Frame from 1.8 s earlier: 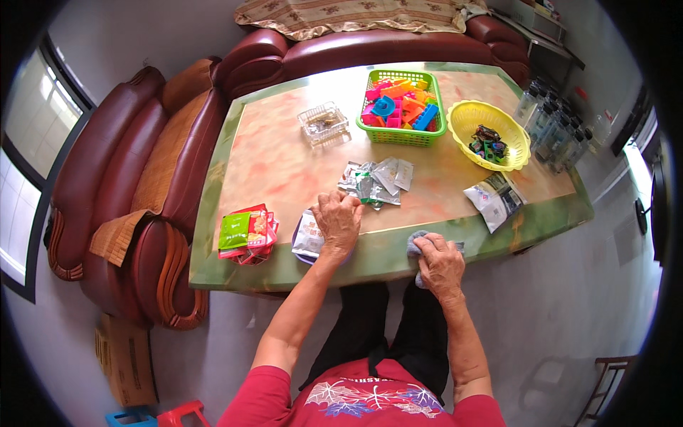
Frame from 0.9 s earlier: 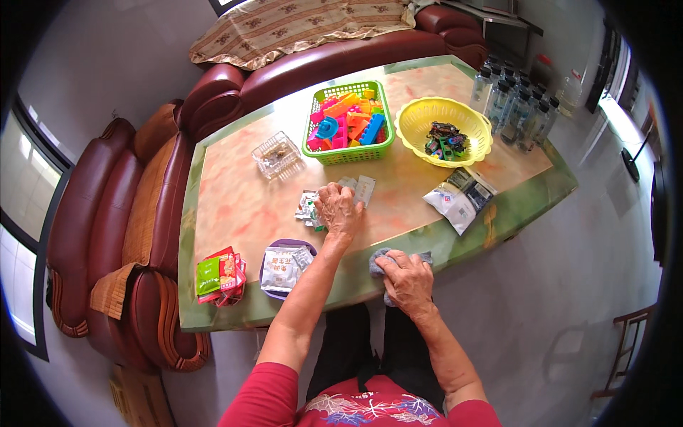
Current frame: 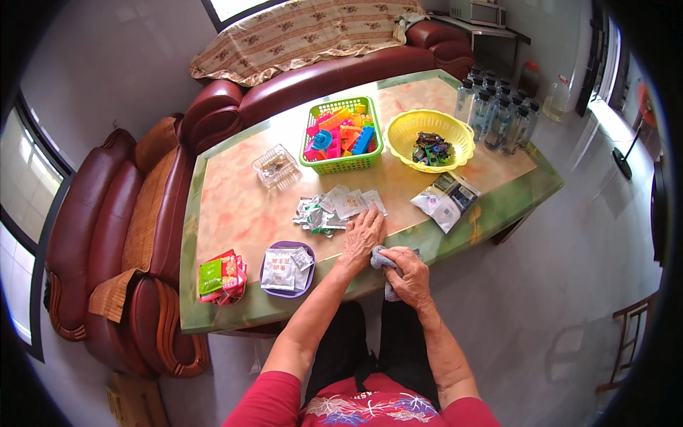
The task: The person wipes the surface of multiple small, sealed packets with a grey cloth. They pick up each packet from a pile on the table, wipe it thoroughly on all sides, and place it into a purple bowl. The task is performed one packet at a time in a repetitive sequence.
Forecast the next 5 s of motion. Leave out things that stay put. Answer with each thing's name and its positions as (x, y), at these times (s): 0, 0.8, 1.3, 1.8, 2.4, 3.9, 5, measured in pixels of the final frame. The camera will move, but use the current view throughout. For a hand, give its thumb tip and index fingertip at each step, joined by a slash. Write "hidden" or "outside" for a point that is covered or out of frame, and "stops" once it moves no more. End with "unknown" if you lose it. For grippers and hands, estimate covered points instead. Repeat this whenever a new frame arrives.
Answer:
grey cloth: (383, 262) (358, 267) (365, 263) (360, 255) (369, 247) (383, 250) (371, 264)
narrow white sachet: (375, 203) (366, 252) (370, 252) (367, 260) (363, 269) (365, 275) (356, 272)
left hand: (379, 235)/(380, 215) (369, 303)/(362, 279) (370, 302)/(366, 280) (368, 300)/(366, 279) (369, 297)/(367, 278) (362, 292)/(360, 289) (364, 295)/(358, 280)
right hand: (387, 268)/(384, 252) (363, 275)/(357, 265) (370, 280)/(361, 271) (365, 268)/(357, 258) (371, 250)/(363, 243) (390, 255)/(380, 240) (374, 261)/(368, 249)

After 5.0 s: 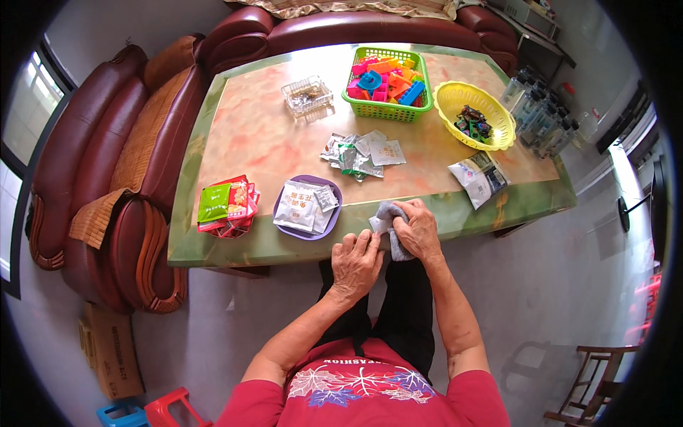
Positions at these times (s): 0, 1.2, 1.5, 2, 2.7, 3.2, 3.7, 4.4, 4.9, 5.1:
grey cloth: (393, 221) (404, 216) (389, 223) (402, 210) (416, 222) (414, 222) (415, 222) (414, 222) (417, 219) (406, 215)
narrow white sachet: (378, 226) (385, 223) (384, 223) (382, 223) (384, 230) (324, 202) (330, 209) (324, 210) stops
square white packet with orange print: (387, 153) (387, 153) (387, 153) (387, 153) (387, 153) (387, 153) (387, 153) (388, 154) (390, 202) (385, 216)
left hand: (379, 253)/(377, 235) (379, 253)/(380, 236) (377, 255)/(379, 237) (379, 253)/(379, 240) (377, 251)/(375, 244) (317, 213)/(315, 213) (332, 226)/(328, 226) (388, 188)/(382, 162) (391, 247)/(390, 217) (385, 264)/(383, 233)
right hand: (397, 219)/(392, 204) (405, 221)/(401, 207) (391, 236)/(382, 229) (406, 209)/(401, 197) (419, 228)/(414, 216) (418, 229)/(414, 216) (418, 229)/(414, 216) (415, 229)/(412, 217) (419, 225)/(417, 211) (404, 227)/(400, 211)

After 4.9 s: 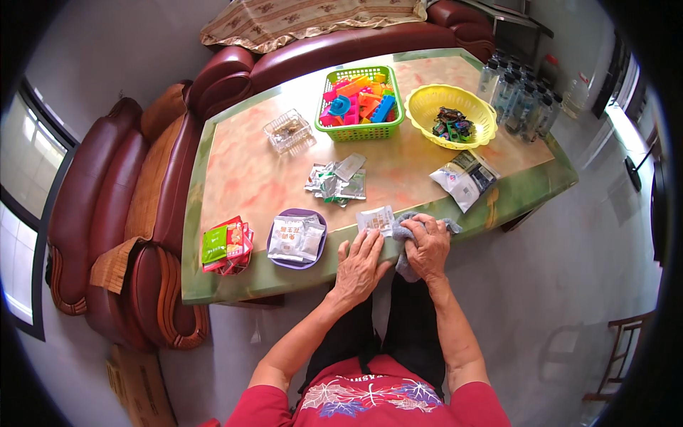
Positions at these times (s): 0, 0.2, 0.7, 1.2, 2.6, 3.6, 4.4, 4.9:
grey cloth: (407, 233) (393, 231) (380, 233) (369, 234) (377, 252) (386, 220) (400, 246) (371, 238)
square white packet with orange print: (376, 221) (372, 236) (364, 236) hidden (375, 232) (369, 232) (362, 239) (357, 245)
left hand: (386, 264)/(380, 236) (382, 281)/(375, 252) (384, 283)/(379, 254) (383, 286)/(378, 255) (356, 254)/(359, 234) (381, 269)/(372, 242) (351, 240)/(353, 239) (350, 240)/(359, 243)
right hand: (410, 238)/(405, 225) (394, 243)/(386, 229) (389, 239)/(378, 230) (370, 243)/(361, 236) (378, 267)/(368, 260) (388, 219)/(379, 208) (405, 241)/(397, 220) (374, 243)/(366, 227)

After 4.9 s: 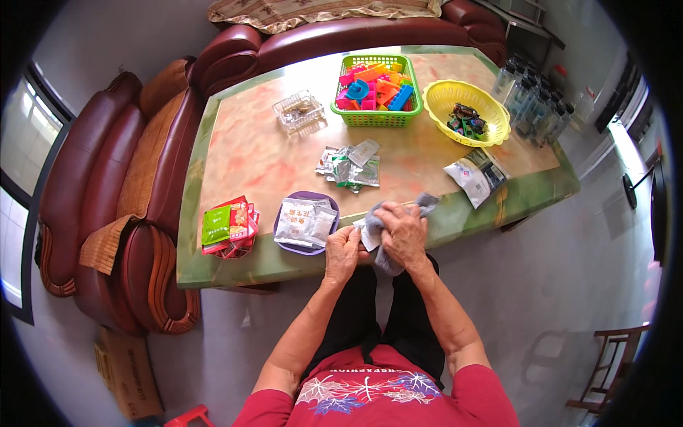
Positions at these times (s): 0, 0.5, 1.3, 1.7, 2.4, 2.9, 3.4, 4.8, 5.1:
grey cloth: (380, 226) (373, 228) (384, 229) (372, 236) (384, 224) (375, 232) (376, 235) (415, 219) (414, 220)
square white packet with orange print: (367, 233) (368, 232) (369, 231) (369, 224) (370, 232) (366, 223) (363, 224) (317, 220) (319, 225)
left hand: (359, 227)/(366, 231) (358, 224)/(367, 232) (366, 229)/(366, 233) (355, 224)/(361, 231) (358, 225)/(364, 230) (358, 221)/(364, 225) (360, 223)/(363, 226) (323, 245)/(324, 232) (372, 216)/(361, 187)
right hand: (383, 232)/(376, 215) (376, 231)/(370, 213) (392, 232)/(382, 216) (384, 250)/(367, 236) (390, 223)/(384, 207) (385, 241)/(370, 225) (383, 239)/(369, 228) (420, 220)/(417, 202) (419, 221)/(415, 203)

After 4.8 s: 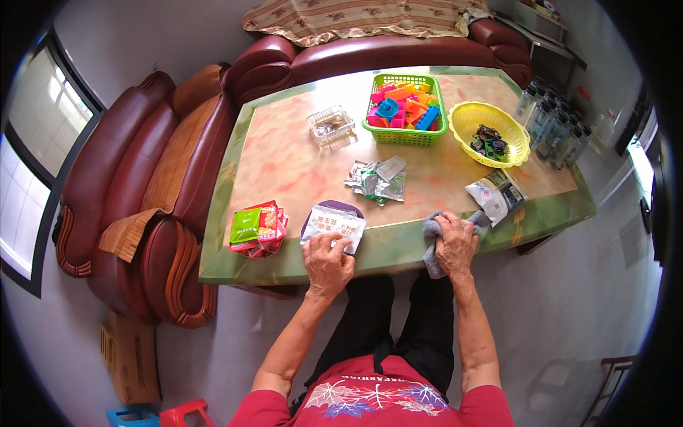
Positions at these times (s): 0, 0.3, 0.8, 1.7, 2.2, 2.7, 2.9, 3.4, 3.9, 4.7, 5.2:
grey cloth: (435, 235) (434, 236) (432, 235) (410, 233) (405, 234) (436, 239) (429, 238) (444, 222) (406, 233) (416, 233) (408, 229)
silver foil packet: (392, 187) (389, 187) (402, 217) hidden hidden (409, 235) (405, 239) (420, 242) (410, 242) (394, 241) (395, 239)
left hand: (346, 253)/(348, 240) (395, 229)/(387, 201) (420, 266)/(410, 234) (406, 288)/(407, 257) (404, 286)/(408, 258) (406, 281)/(405, 249) (405, 278)/(406, 251) (403, 254)/(401, 246) (389, 242)/(394, 247) (393, 242)/(397, 247) (387, 243)/(395, 243)
right hand: (441, 236)/(438, 219) (439, 237)/(437, 219) (438, 236)/(437, 221) (410, 243)/(401, 231) (403, 246)/(399, 228) (431, 265)/(418, 249) (427, 249)/(420, 232) (444, 226)/(442, 207) (392, 249)/(385, 233) (418, 236)/(411, 220) (404, 249)/(389, 242)

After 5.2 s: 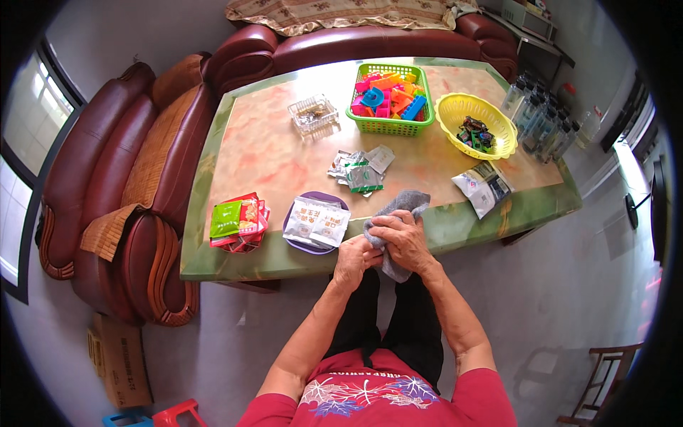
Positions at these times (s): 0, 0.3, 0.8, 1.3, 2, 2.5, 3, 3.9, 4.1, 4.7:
grey cloth: (393, 220) (403, 226) (394, 229) (387, 225) (392, 230) (426, 229) (425, 226) (428, 228) stops
silver foil packet: (379, 231) (380, 230) (371, 232) hidden hidden (389, 237) (320, 210) hidden hidden (315, 207)
silver packet with green edges: (365, 177) (365, 177) (365, 177) (365, 177) (365, 177) (365, 177) (365, 177) (365, 177) (364, 177) (398, 216)
left hand: (371, 235)/(380, 235) (376, 231)/(381, 236) (375, 232)/(380, 237) (374, 233)/(380, 239) (373, 232)/(379, 236) (377, 236)/(381, 240) (304, 197)/(307, 197) (347, 185)/(332, 165) (354, 187)/(338, 167) (383, 218)/(371, 199)
right hand: (389, 241)/(374, 234) (407, 257)/(392, 255) (395, 248)/(382, 229) (390, 241)/(377, 222) (390, 252)/(377, 230) (424, 244)/(417, 222) (422, 241)/(418, 220) (420, 243)/(419, 223) (418, 243)/(418, 224) (431, 233)/(433, 213)

